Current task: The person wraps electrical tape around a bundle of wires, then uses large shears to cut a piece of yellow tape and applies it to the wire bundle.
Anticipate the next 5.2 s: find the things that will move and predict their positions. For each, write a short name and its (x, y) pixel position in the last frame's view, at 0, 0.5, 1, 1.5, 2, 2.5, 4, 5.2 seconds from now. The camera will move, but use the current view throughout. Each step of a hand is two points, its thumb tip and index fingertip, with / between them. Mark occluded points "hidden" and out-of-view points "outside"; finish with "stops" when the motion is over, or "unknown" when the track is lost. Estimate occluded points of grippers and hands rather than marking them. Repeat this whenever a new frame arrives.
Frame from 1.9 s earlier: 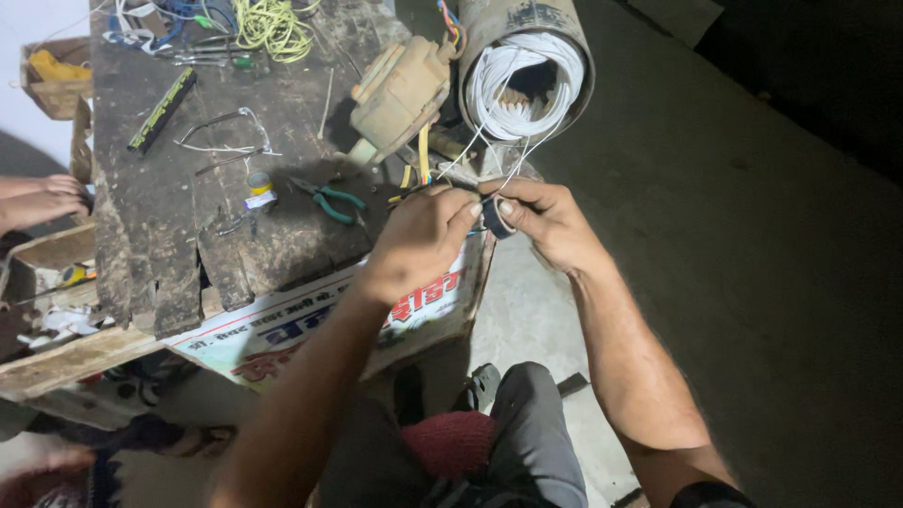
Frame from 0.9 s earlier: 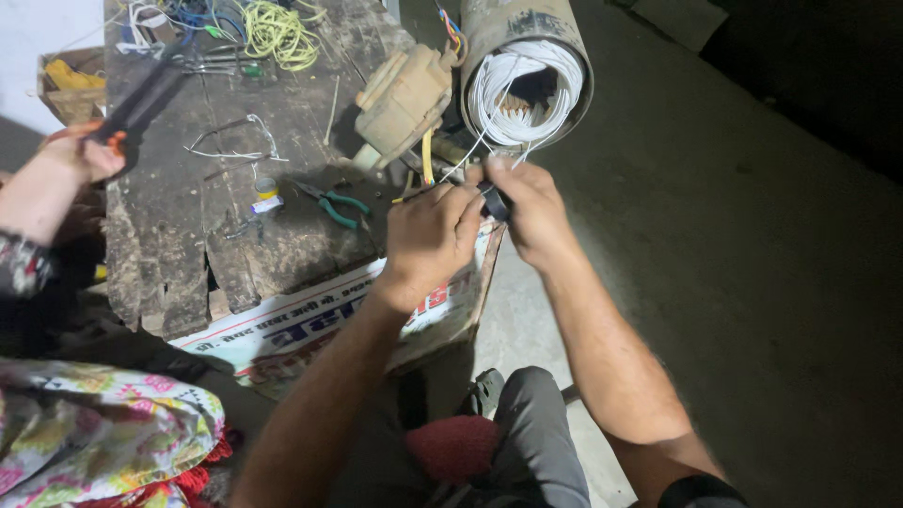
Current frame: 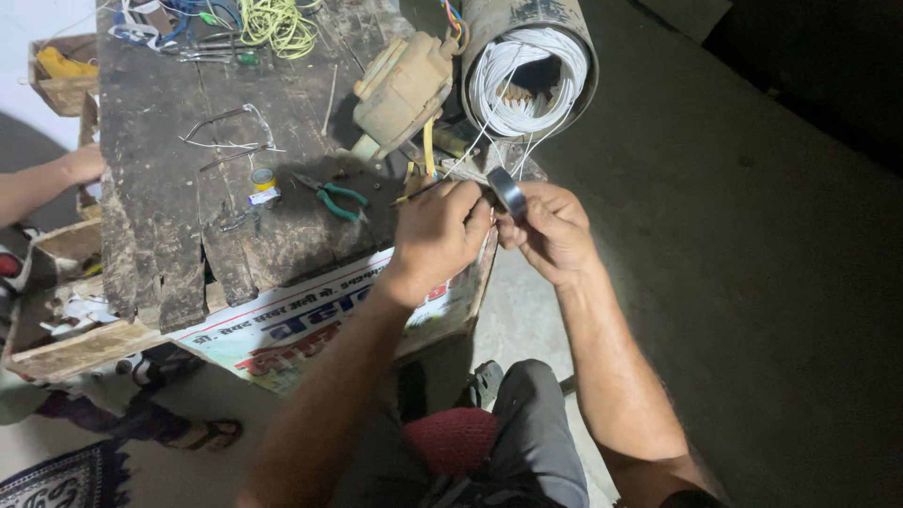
black electrical tape roll: (506, 193) (497, 198) (506, 212) (492, 179) (509, 210) hidden (503, 199) (501, 199)
left hand: (488, 202)/(477, 203) (485, 200)/(482, 194) (491, 201)/(485, 209) (492, 209)/(485, 211) (484, 201)/(483, 193) (490, 206)/(489, 198) (490, 200)/(491, 188) (486, 203)/(486, 187)
right hand: (536, 203)/(506, 200) (509, 160)/(484, 168) (509, 198)/(497, 187) (503, 186)/(496, 177) (523, 186)/(502, 199) (491, 166)/(479, 151) (502, 165)/(481, 168) (498, 160)/(480, 156)

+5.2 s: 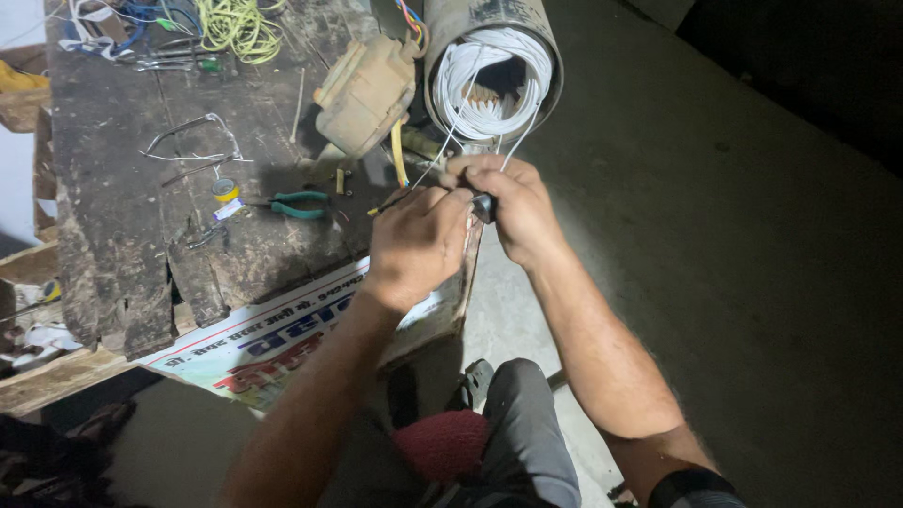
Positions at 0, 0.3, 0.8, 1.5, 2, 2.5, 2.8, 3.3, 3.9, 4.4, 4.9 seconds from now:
black electrical tape roll: (484, 207) (498, 217) (511, 218) (515, 261) (519, 267) (523, 274) (520, 277) (544, 236) (524, 210) (483, 255) (450, 249)
bundle of white and coloured wires: (467, 193) (475, 203) (488, 194) (472, 164) (464, 205) (464, 205) (464, 205) (461, 238) (457, 236) (448, 236) (444, 233)
left hand: (467, 212)/(467, 196) (470, 214)/(468, 169) (477, 196)/(491, 187) (475, 161)/(469, 150) (509, 271)/(509, 240) (505, 279)/(510, 258) (496, 273)/(496, 258) (465, 248)/(462, 225) (464, 244)/(457, 213) (440, 253)/(436, 207) (432, 247)/(428, 206)
right hand: (479, 168)/(461, 164) (507, 197)/(479, 189) (503, 211)/(482, 211) (523, 256)/(506, 236) (522, 256)/(524, 241) (521, 261)/(518, 244) (513, 265)/(511, 252) (538, 234)/(533, 221) (519, 201)/(513, 191) (482, 244)/(474, 236) (449, 237)/(446, 222)

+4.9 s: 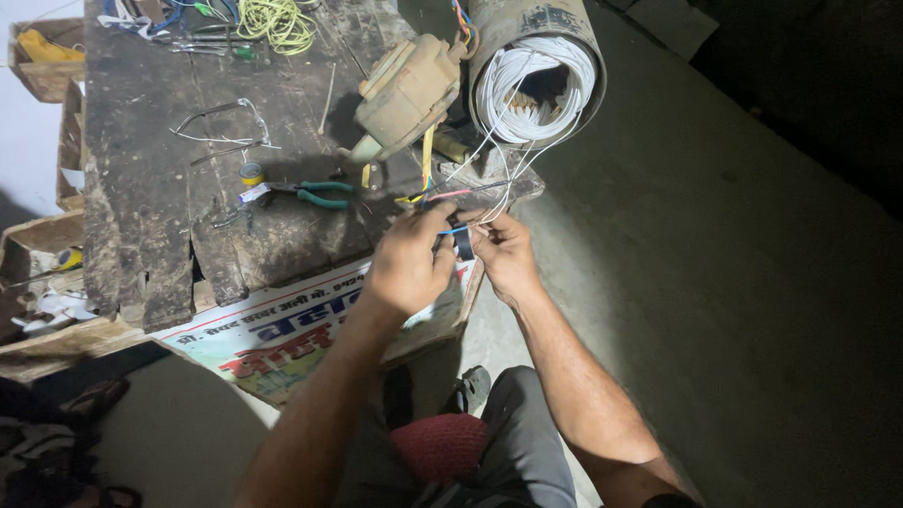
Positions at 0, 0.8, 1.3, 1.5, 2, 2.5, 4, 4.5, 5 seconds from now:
black electrical tape roll: (464, 244) (469, 245) (476, 256) (469, 249) (467, 227) (471, 230) (465, 248) (458, 225) (471, 228)
left hand: (450, 241)/(450, 199) (465, 217)/(459, 212) (471, 233)/(463, 228) (451, 240)/(459, 218) (443, 256)/(446, 246) (460, 238)/(451, 240) (448, 237)/(447, 236) (456, 248)/(449, 246) (460, 241)/(461, 234)
right hand: (464, 232)/(462, 217) (470, 233)/(467, 220) (472, 240)/(470, 228) (474, 241)/(470, 225) (474, 249)/(471, 205) (478, 210)/(465, 199) (471, 243)/(462, 227) (476, 241)/(469, 234) (493, 224)/(472, 211)

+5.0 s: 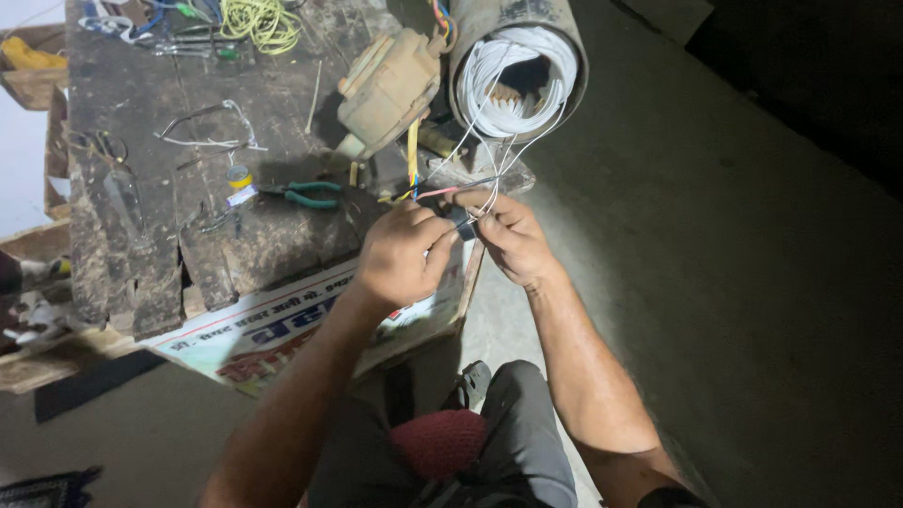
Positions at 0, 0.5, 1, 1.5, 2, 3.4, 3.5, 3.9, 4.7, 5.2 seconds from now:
black electrical tape roll: (461, 223) (464, 235) (459, 224) (469, 234) (485, 236) (476, 212) (478, 210) (481, 230) stops
bundle of white and coloured wires: (459, 226) (455, 223) (453, 222) (462, 221) (467, 219) (462, 213) (466, 215) (471, 216) stops
left hand: (450, 237)/(451, 229) (445, 235)/(442, 228) (447, 238)/(445, 228) (451, 241)/(451, 228) (456, 235)/(451, 228) (461, 236)/(459, 222) (467, 238)/(460, 227) (469, 234)/(470, 221) (469, 237)/(464, 235) (468, 238)/(463, 235)
right hand: (484, 218)/(462, 206) (473, 226)/(457, 213) (495, 230)/(465, 230) (471, 206)/(448, 208) (484, 219)/(469, 221) (511, 216)/(490, 222) (503, 218)/(487, 211) (486, 199)/(465, 206) (497, 208)/(497, 180) (501, 228)/(481, 199)

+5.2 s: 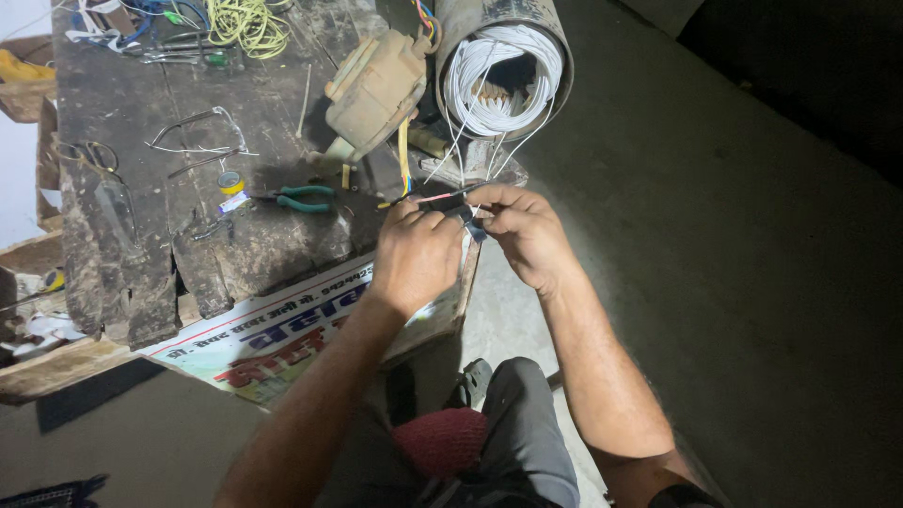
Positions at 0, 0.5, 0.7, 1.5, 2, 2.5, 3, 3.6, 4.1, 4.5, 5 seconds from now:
black electrical tape roll: (477, 229) (482, 235) (508, 222) (478, 230) (478, 247) (470, 248) (472, 240) (474, 230) (466, 205) (478, 234) (480, 216)
left hand: (460, 236)/(454, 233) (461, 234)/(462, 227) (461, 234)/(462, 226) (468, 235)/(466, 228) (457, 243)/(471, 199) (452, 241)/(459, 221) (465, 243)/(458, 242) (464, 242)/(454, 247) (457, 230)/(457, 222) (456, 235)/(455, 227) (458, 237)/(457, 230)
right hand: (492, 225)/(471, 197) (478, 260)/(482, 240) (511, 255)/(501, 225) (492, 210)/(470, 199) (482, 239)/(479, 228) (497, 251)/(475, 237) (462, 203)/(462, 191) (496, 238)/(476, 221) (478, 174)/(457, 176) (486, 215)/(461, 214) (495, 237)/(476, 205)

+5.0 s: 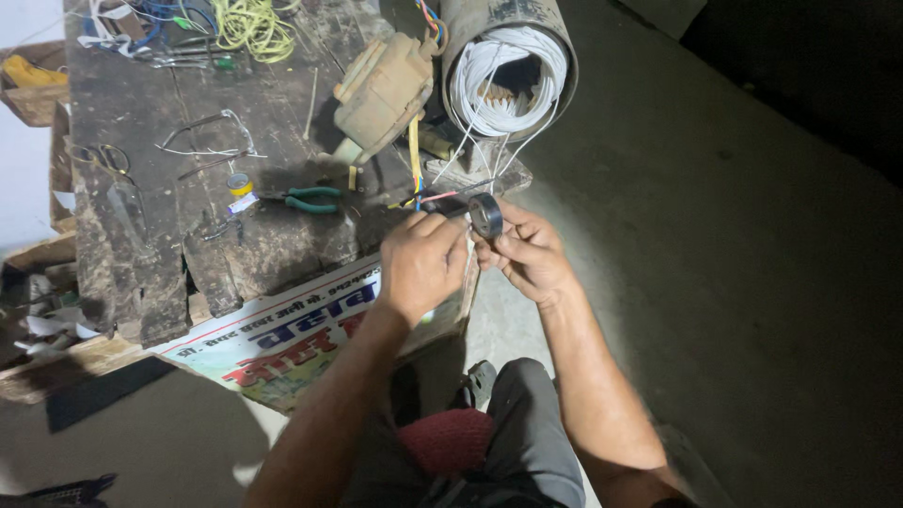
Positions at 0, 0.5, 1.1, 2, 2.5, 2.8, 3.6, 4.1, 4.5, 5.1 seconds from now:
black electrical tape roll: (484, 216) (485, 227) (490, 238) (474, 342) (466, 315) (473, 307) (410, 199) stops
bundle of white and coloured wires: (467, 217) (469, 216) (473, 214) (486, 216) (486, 221) (498, 219) stops
left hand: (462, 236)/(461, 229) (463, 234)/(463, 228) (470, 216)/(467, 218) (483, 225)/(481, 217) (474, 225)/(479, 217) (491, 223)/(482, 218) (292, 270)/(282, 260) (230, 205)/(227, 196) (258, 186)/(259, 179) (178, 188)/(177, 188)
right hand: (499, 236)/(480, 205) (483, 200)/(461, 206) (488, 218)/(483, 233) (468, 329)/(464, 342) (461, 299)/(452, 302) (461, 291)/(454, 291) (416, 191)/(426, 188) (399, 206)/(411, 196) (403, 213)/(412, 206) (410, 208)/(415, 203)

